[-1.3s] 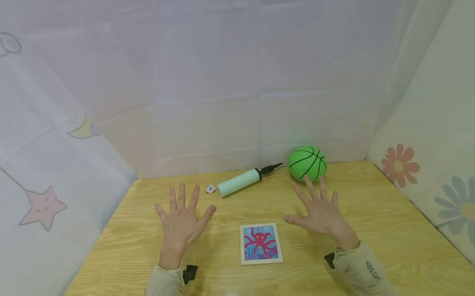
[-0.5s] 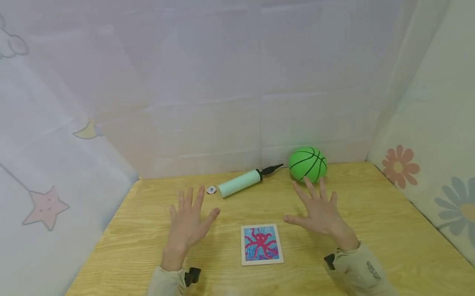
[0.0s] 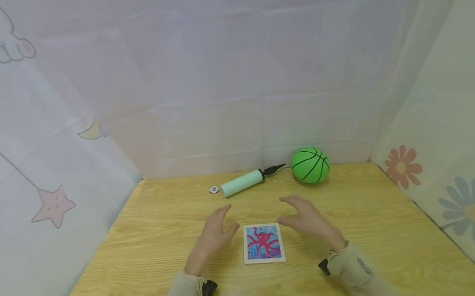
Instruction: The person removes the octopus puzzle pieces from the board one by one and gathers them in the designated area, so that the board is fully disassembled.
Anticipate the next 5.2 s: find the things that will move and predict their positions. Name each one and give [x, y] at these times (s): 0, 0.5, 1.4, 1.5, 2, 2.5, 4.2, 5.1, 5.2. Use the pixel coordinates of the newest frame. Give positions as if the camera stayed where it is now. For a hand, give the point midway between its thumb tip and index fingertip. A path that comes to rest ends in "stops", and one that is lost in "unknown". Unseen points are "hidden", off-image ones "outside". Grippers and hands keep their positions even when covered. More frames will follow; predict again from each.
left hand: [228, 215] [240, 229] [246, 247] [246, 247] [249, 250] stops
right hand: [273, 208] [263, 213] [254, 221] [253, 221] [249, 222] [246, 223] [242, 228] stops

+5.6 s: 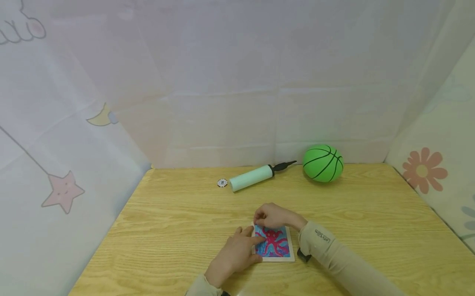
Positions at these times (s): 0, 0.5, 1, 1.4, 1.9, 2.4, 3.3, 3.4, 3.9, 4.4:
blue corner puzzle piece with red tentacle tip: [260, 230] [259, 229] [260, 229] [259, 228] [259, 228] [261, 222] [288, 216] [292, 216] [304, 219] [306, 220]
right hand: [250, 224] [249, 223] [250, 223] [250, 223] [250, 223] [254, 217] [281, 209] [286, 209] [297, 214] [298, 215]

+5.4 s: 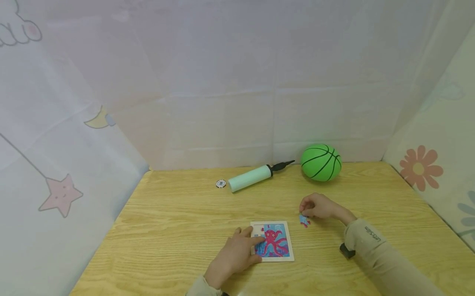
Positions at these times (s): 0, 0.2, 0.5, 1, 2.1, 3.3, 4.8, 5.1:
right hand: [296, 213] [292, 211] [281, 210] [271, 211] [256, 222] [256, 228] stops

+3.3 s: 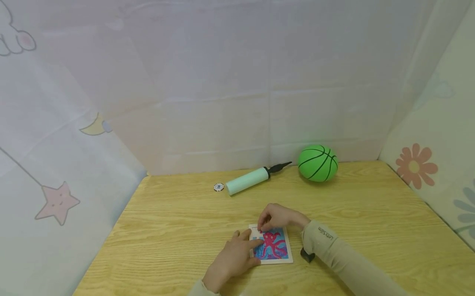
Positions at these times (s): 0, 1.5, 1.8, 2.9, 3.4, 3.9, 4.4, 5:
puzzle piece with red octopus head: [268, 233] [268, 232] [268, 232] [268, 231] [268, 230] [271, 224] [288, 223] [308, 221]
right hand: [255, 230] [255, 231] [255, 231] [255, 231] [255, 228] [260, 222] [275, 220] [296, 217]

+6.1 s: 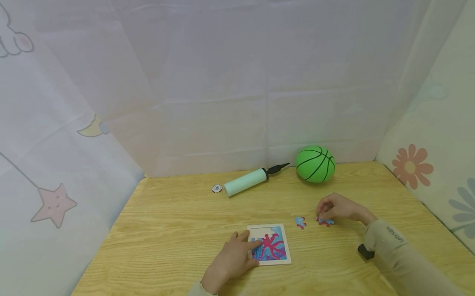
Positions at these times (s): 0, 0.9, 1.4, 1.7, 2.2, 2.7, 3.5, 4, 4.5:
right hand: [313, 216] [309, 217] [306, 213] [295, 212] [269, 219] [262, 223] [263, 227] stops

